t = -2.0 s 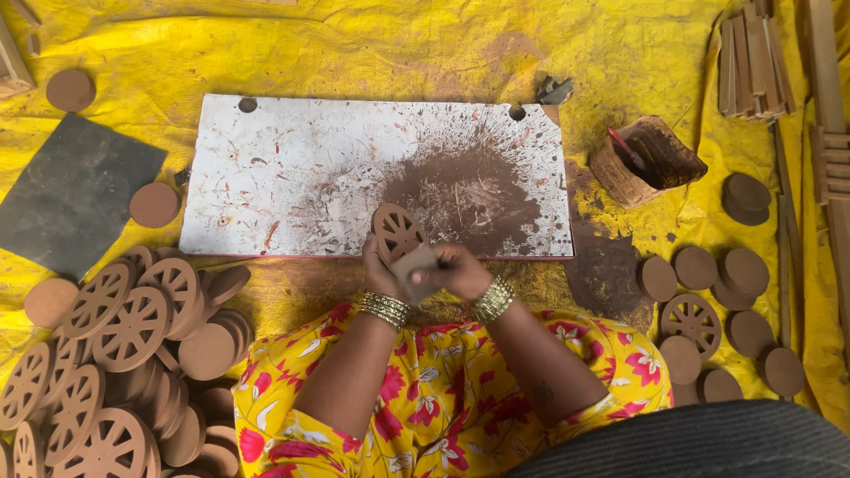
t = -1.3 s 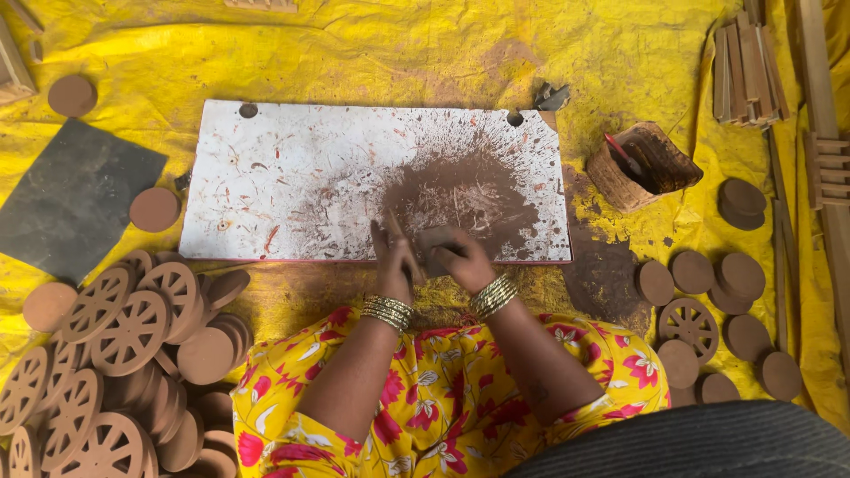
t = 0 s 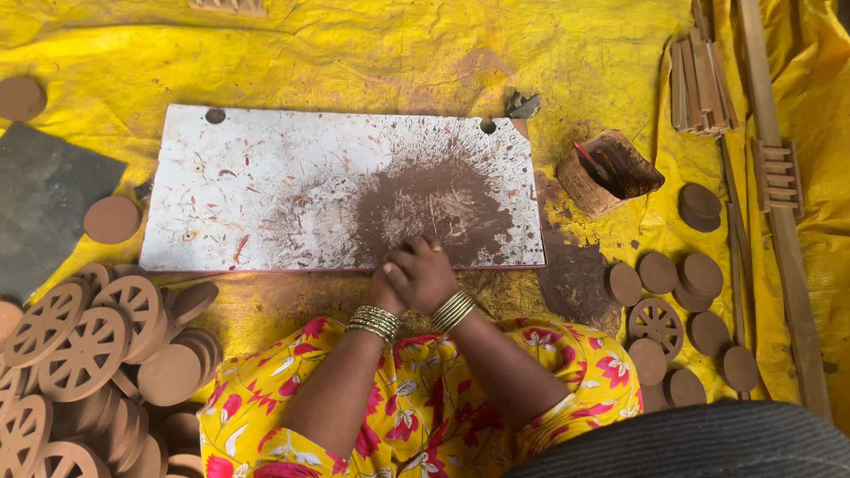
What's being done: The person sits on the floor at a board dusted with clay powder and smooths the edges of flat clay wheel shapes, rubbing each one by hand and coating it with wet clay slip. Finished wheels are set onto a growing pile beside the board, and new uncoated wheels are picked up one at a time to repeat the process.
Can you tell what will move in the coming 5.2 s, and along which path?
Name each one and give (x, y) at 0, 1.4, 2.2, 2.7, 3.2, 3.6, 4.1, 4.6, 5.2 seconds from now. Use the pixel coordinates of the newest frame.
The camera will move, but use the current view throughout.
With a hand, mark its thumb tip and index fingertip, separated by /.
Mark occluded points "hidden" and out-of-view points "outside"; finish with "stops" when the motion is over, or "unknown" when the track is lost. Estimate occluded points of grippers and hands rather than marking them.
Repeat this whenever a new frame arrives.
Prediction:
brown spoked wheel: (402, 262) (410, 259) (397, 265) (403, 253) (388, 264) (391, 262) (404, 256) (410, 247) (377, 247)
small piece of sandpaper: hidden (426, 240) (404, 242) (417, 237) (394, 250) (397, 261) (412, 238) (423, 229) hidden
left hand: (411, 270)/(407, 256) (404, 270)/(410, 252) (404, 268)/(405, 258) (406, 265)/(405, 244) (393, 273)/(394, 270) (403, 270)/(402, 266) (403, 268)/(409, 253) (406, 254)/(408, 241) (355, 229)/(380, 234)
right hand: (404, 259)/(408, 250) (414, 237)/(402, 235) (405, 238)/(400, 230) (418, 223)/(403, 221) (395, 243)/(385, 238) (394, 250)/(385, 241) (409, 230)/(401, 223) (421, 217)/(410, 216) (386, 260)/(378, 244)

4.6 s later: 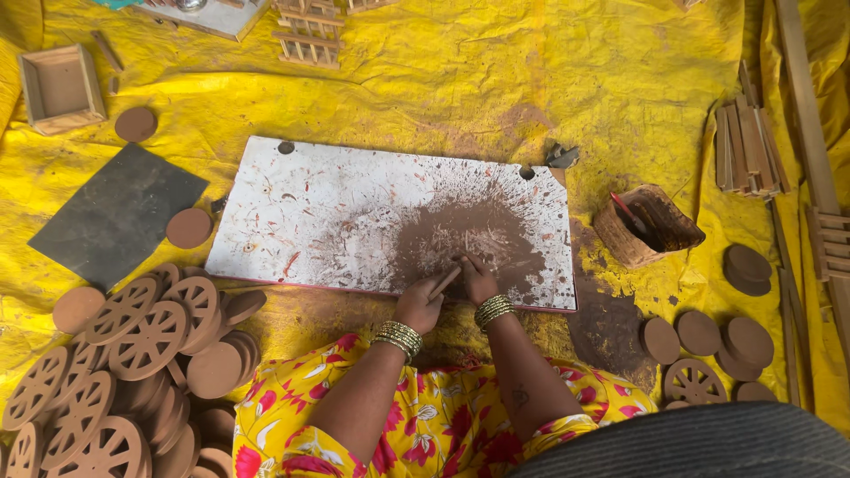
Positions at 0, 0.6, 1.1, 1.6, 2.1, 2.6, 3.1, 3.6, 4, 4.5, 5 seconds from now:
brown spoked wheel: (445, 281) (413, 279) (416, 281) (412, 281) (417, 285) (419, 287) (417, 287) (415, 282) (418, 285) (420, 285) (419, 278)
small piece of sandpaper: (460, 266) hidden hidden (414, 301) (427, 297) (435, 293) (432, 292) hidden hidden hidden hidden
left hand: (441, 288)/(444, 275) (396, 260)/(418, 267) (390, 265)/(409, 265) (386, 268)/(405, 269) (398, 263)/(409, 262) (400, 265)/(413, 267) (398, 267)/(410, 266) (391, 264)/(412, 261) (407, 266)/(417, 269) (412, 271)/(419, 268) (401, 264)/(411, 263)
right hand: (458, 254)/(448, 252) (421, 291)/(415, 275) (416, 302)/(410, 276) (411, 303)/(411, 281) (424, 286)/(431, 265) (427, 312)/(429, 271) (434, 302)/(434, 271) (412, 301)/(406, 272) (424, 289)/(421, 253) (425, 283)/(423, 248) (414, 301)/(418, 265)

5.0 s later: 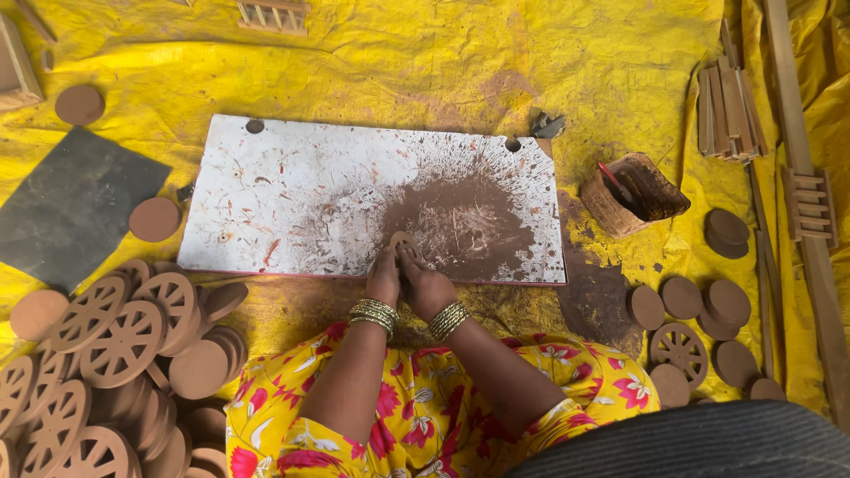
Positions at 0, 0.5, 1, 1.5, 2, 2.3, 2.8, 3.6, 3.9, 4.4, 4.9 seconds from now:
brown spoked wheel: (404, 256) (399, 262) (404, 261) (409, 258) (416, 270) (413, 267) (415, 265) (419, 273) (412, 270) (415, 271) (407, 261)
small piece of sandpaper: hidden (411, 275) (404, 286) (432, 286) (421, 291) (411, 294) (417, 281) hidden hidden hidden (410, 284)
left hand: (385, 242)/(395, 241) (380, 243)/(397, 247) (375, 239)/(397, 236) (399, 241)/(394, 239) (389, 244)/(416, 246) (389, 241)/(410, 243) (394, 246)/(410, 250) (413, 256)/(418, 250) (400, 254)/(411, 252) (392, 253)/(403, 259) (391, 246)/(404, 242)
right hand: (401, 280)/(403, 243) (406, 305)/(412, 262) (412, 312)/(398, 274) (441, 315)/(423, 282) (428, 314)/(413, 276) (427, 318)/(409, 276) (412, 292)/(414, 261) (421, 276)/(424, 244) (412, 274)/(414, 243) (418, 293)/(410, 257) (419, 304)/(409, 267)

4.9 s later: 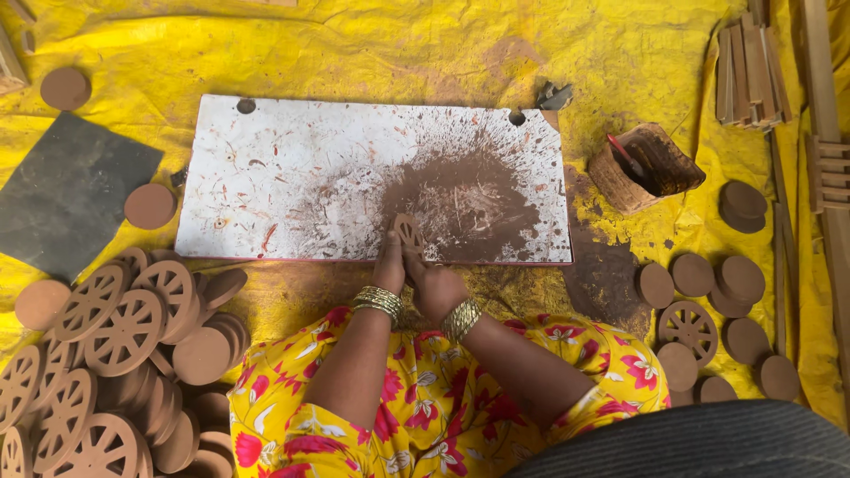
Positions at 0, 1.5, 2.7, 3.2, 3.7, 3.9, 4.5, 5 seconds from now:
brown spoked wheel: (409, 240) (407, 244) (406, 247) (402, 246) (404, 244) (397, 225) (390, 228) (420, 236)
small piece of sandpaper: (413, 264) (413, 267) (419, 262) (415, 262) (416, 266) (422, 277) (494, 253) (472, 257)
left hand: (392, 226)/(406, 221) (388, 219)/(393, 219) (387, 224)/(400, 221) (386, 223)/(401, 221) (389, 219)/(405, 220) (372, 203)/(392, 195) (352, 210)/(377, 186) (389, 212)/(418, 193)
right hand: (422, 283)/(411, 247) (417, 301)/(417, 254) (428, 291)/(417, 251) (420, 292)/(411, 250) (424, 287)/(410, 245) (422, 310)/(409, 263) (488, 252)/(491, 226) (468, 254)/(464, 228)

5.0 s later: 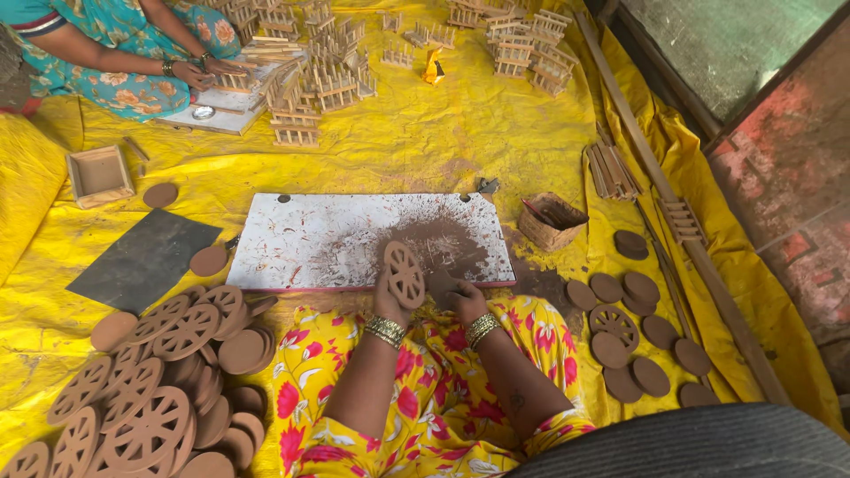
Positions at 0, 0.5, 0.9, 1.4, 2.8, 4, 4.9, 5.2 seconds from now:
brown spoked wheel: (404, 275) (393, 296) (405, 303) (402, 298) (393, 292) (392, 299) (408, 306) (412, 312)
small piece of sandpaper: (442, 288) (443, 301) (437, 316) (431, 322) (418, 289) (416, 291) (430, 285) (421, 290)
left hand: (382, 256)/(401, 246) (373, 278)/(390, 273) (388, 284)/(403, 283) (388, 281)/(400, 284) (379, 274)/(392, 277) (372, 287)/(393, 283) (388, 292)/(406, 292) (391, 294)/(409, 296)
right hand: (439, 284)/(435, 269) (436, 299)/(433, 283) (433, 312)/(435, 295) (429, 319)/(424, 318) (419, 294)/(419, 285) (415, 301)/(412, 297) (426, 293)/(427, 287) (424, 295)/(421, 291)

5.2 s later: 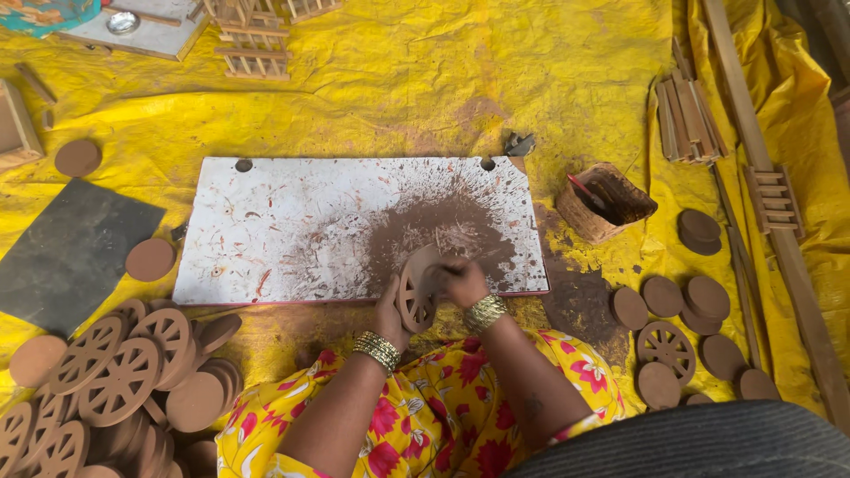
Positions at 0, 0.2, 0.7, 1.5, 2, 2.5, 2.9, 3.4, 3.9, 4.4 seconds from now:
brown spoked wheel: (416, 295) (415, 293) (408, 288) (387, 277) (387, 280) (388, 285) (372, 279) (346, 278) (369, 277) (394, 278)
small piece of sandpaper: (428, 270) (450, 253) (443, 266) hidden hidden hidden hidden hidden (397, 286) (406, 290)
left hand: (391, 275)/(413, 273) (389, 274)/(411, 271) (379, 275)/(405, 269) (367, 261)/(391, 258) (368, 267)/(387, 263) (385, 256)/(395, 257) (366, 254)/(374, 254) (338, 262)/(336, 243) (351, 263)/(362, 252) (385, 260)/(393, 260)
right hand: (431, 276)/(427, 270) (442, 264)/(439, 253) (425, 285)/(432, 262) (402, 307)/(384, 277) (406, 316)/(389, 288) (410, 312)/(396, 281) (392, 308)/(379, 274) (372, 323)/(357, 299) (397, 297)/(384, 269) (405, 310)/(397, 280)

